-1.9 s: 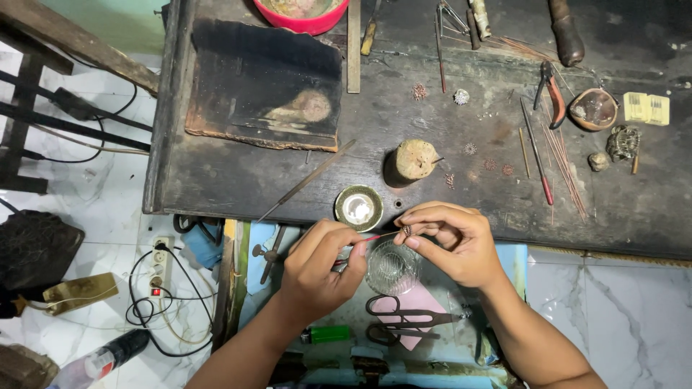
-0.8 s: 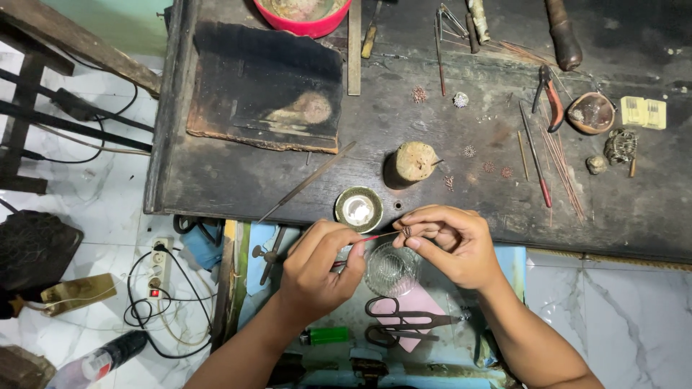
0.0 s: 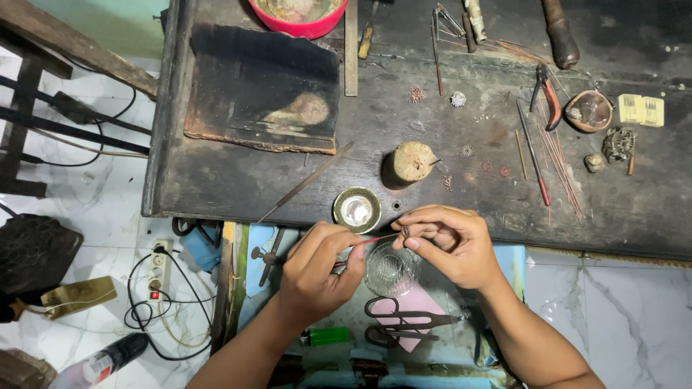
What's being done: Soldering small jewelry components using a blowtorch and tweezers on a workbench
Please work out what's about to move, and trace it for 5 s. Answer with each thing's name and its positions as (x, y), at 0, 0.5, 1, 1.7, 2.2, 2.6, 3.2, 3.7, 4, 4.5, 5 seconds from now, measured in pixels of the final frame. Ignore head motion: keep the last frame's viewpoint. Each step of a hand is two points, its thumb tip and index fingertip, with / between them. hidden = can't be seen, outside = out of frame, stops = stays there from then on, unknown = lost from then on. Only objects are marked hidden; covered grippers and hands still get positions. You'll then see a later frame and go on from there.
thin red-handled pick: (373, 241) (375, 241) (371, 239) (343, 214) (342, 220) (341, 213) (368, 235) (373, 239) (373, 239) (372, 242) (334, 227)
left hand: (359, 248)/(358, 240) (359, 249)/(360, 243) (356, 247)/(354, 241) (334, 215)/(334, 225) (336, 220)/(337, 231) (332, 216)/(333, 224) (348, 236)/(352, 243) (357, 240)/(359, 247) (359, 241)/(360, 245) (359, 252)/(358, 247) (336, 234)/(336, 231)

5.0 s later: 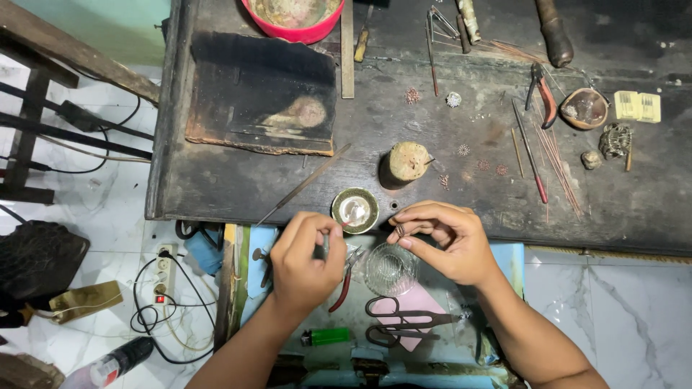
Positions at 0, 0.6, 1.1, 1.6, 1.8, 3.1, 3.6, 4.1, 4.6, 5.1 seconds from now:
small copper filigree piece: (399, 230) (398, 227) (281, 117) (278, 112) (278, 113) (315, 132) stops
light blue workbench drawer: (376, 309) (376, 309) (376, 309) (376, 309) (376, 309) (376, 309) (393, 302) (402, 298) (394, 275) (376, 290)
left hand: (335, 231)/(335, 228) (331, 244)/(322, 226) (347, 280)/(341, 264) stops
right hand: (404, 245)/(400, 221) (408, 240)/(398, 219) (315, 137)/(287, 107) (307, 119)/(294, 101) (307, 118)/(294, 100) unknown

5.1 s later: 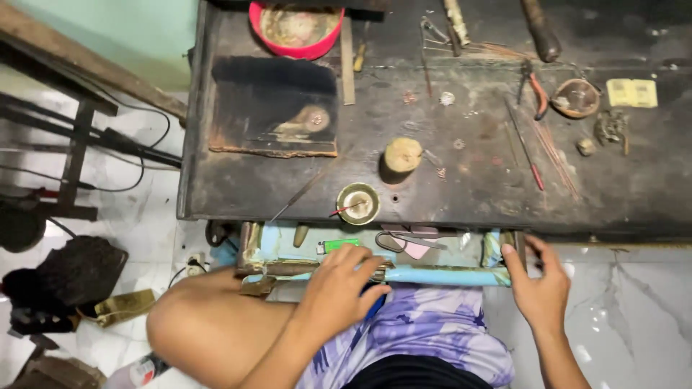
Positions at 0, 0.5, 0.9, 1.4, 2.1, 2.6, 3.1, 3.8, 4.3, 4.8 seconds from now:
silver tweezers: hidden hidden hidden (303, 122) (275, 108) (285, 112) stops
left hand: (386, 288)/(380, 259) (392, 305)/(389, 290) (391, 284)/(403, 256) (289, 137)/(291, 126) (265, 117)/(268, 109) (274, 120)/(277, 112) (276, 119)/(279, 110) stops
right hand: (511, 251)/(528, 243) (427, 272)/(425, 257) (421, 276)/(416, 268) (506, 250)/(515, 234) (514, 248)/(526, 240) stops

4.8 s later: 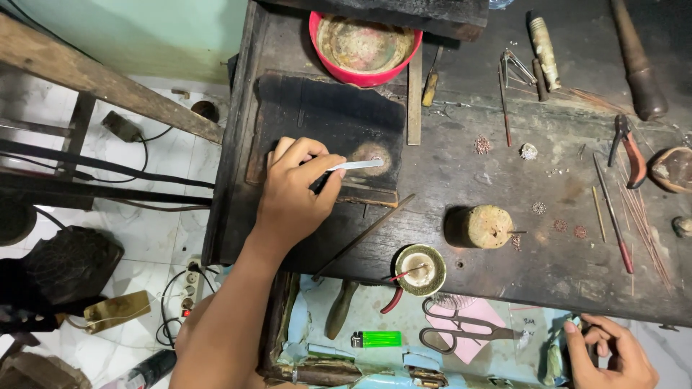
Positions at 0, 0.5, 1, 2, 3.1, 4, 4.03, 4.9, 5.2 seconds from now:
light blue workbench drawer: (427, 337) (427, 337) (427, 337) (427, 337) (427, 337) (439, 343) (438, 342) (443, 317) (432, 319)
silver tweezers: (350, 165) (348, 166) (345, 166) (346, 164) (350, 163) (332, 243) (332, 245) (328, 231) (328, 231)
left hand: (339, 173)/(344, 163) (336, 174)/(341, 163) (332, 174)/(337, 162) (332, 172)/(337, 162) (338, 172)/(341, 161) (300, 273)/(308, 253) (296, 284)/(308, 256) (150, 186)/(148, 176) (161, 188)/(163, 185)
right hand: (573, 327)/(589, 322) (574, 326)/(591, 322) (575, 327)/(593, 323) (577, 328)/(595, 325) (578, 329)/(596, 325) (424, 376)/(422, 373) (424, 375)/(424, 373) (418, 346)/(430, 338) (422, 356)/(432, 343)

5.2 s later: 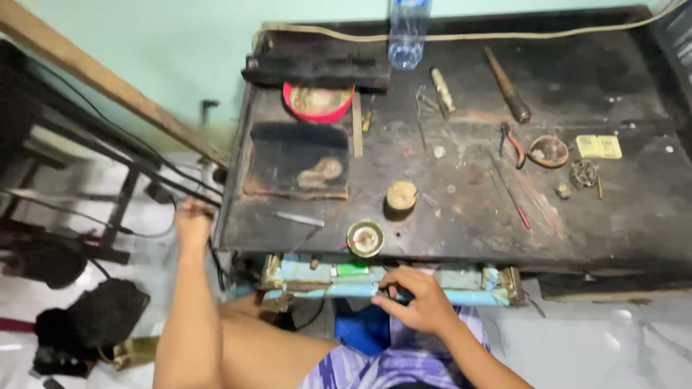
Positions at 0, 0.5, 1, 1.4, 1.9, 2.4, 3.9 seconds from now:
metal blowtorch with bent nozzle: (204, 162) (174, 286) (300, 264) (392, 249) (399, 229) (395, 232) (361, 236)
green lighter: (350, 269) (350, 269) (350, 269) (363, 280) (351, 277) (317, 275) (328, 275)
left hand: (193, 214)/(195, 211) (251, 328)/(250, 315) (329, 298)/(342, 282) (367, 288)/(354, 275) (356, 284)/(352, 274) (330, 269)/(337, 271) (339, 275)/(327, 272)
right hand: (377, 301)/(382, 288) (300, 349)/(293, 325) (360, 306)/(349, 300) (399, 307)/(387, 297) (396, 302)/(385, 287) (391, 306)/(380, 289) (359, 304)/(371, 252)

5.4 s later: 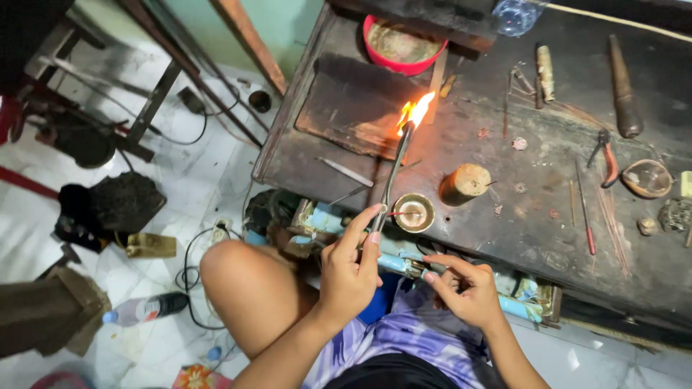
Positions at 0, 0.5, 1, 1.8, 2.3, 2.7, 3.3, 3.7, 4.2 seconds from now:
metal blowtorch with bent nozzle: (389, 189) (390, 189) (378, 182) (370, 179) (373, 177) stops
left hand: (375, 240)/(379, 208) (376, 244)/(382, 213) (368, 240)/(369, 207) (360, 235)/(361, 200) (362, 234)/(361, 200) (361, 232)/(361, 198) (356, 239)/(356, 199) (357, 239)/(359, 200) (359, 240)/(362, 199)
right hand: (428, 279)/(424, 262) (427, 281)/(422, 264) (433, 278)/(427, 264) (440, 279)/(433, 266) (442, 277)/(433, 264) (441, 277)/(433, 263) (446, 273)/(437, 261) (445, 276)/(438, 267) (445, 275)/(438, 267)

